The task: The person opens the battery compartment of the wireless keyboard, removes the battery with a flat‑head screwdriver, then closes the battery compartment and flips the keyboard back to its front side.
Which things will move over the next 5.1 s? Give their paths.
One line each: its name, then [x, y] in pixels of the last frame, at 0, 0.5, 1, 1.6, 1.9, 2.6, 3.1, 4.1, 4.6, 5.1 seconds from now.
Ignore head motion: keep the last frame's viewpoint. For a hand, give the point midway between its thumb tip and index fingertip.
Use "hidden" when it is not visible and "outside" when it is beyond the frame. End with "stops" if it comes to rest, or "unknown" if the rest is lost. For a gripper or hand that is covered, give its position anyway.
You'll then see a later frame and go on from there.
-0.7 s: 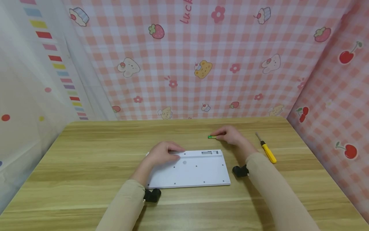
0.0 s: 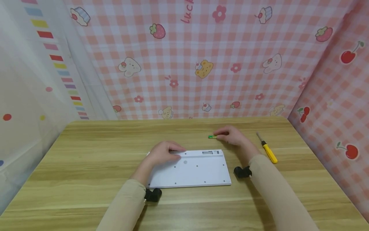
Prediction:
white battery cover: hidden [233, 141] [233, 141] [234, 141] [234, 142] [231, 140] [214, 149] [209, 153] stops
right hand: [214, 134] [227, 134] [230, 139] [231, 139] [231, 140] [230, 138] [213, 145] [208, 149] [207, 150] [208, 153]

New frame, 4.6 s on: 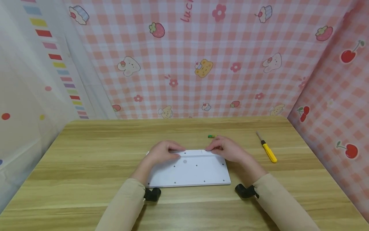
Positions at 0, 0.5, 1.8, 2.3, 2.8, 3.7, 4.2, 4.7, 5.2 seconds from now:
white wireless keyboard: [187, 167] [187, 167] [187, 167] [187, 167] [187, 168] [200, 150] [203, 141] [209, 136] [212, 134]
left hand: [182, 152] [182, 152] [214, 159] [224, 167] [224, 168] [230, 135] [221, 120] [212, 114] [206, 112]
right hand: [207, 150] [208, 152] [228, 149] [233, 148] [235, 146] [226, 140] [217, 147] [215, 147] [218, 147]

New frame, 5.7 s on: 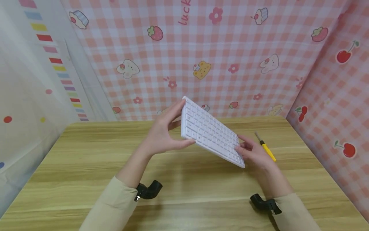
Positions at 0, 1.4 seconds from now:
white wireless keyboard: [213, 135] [191, 157]
left hand: [189, 120] [156, 156]
right hand: [233, 140] [224, 147]

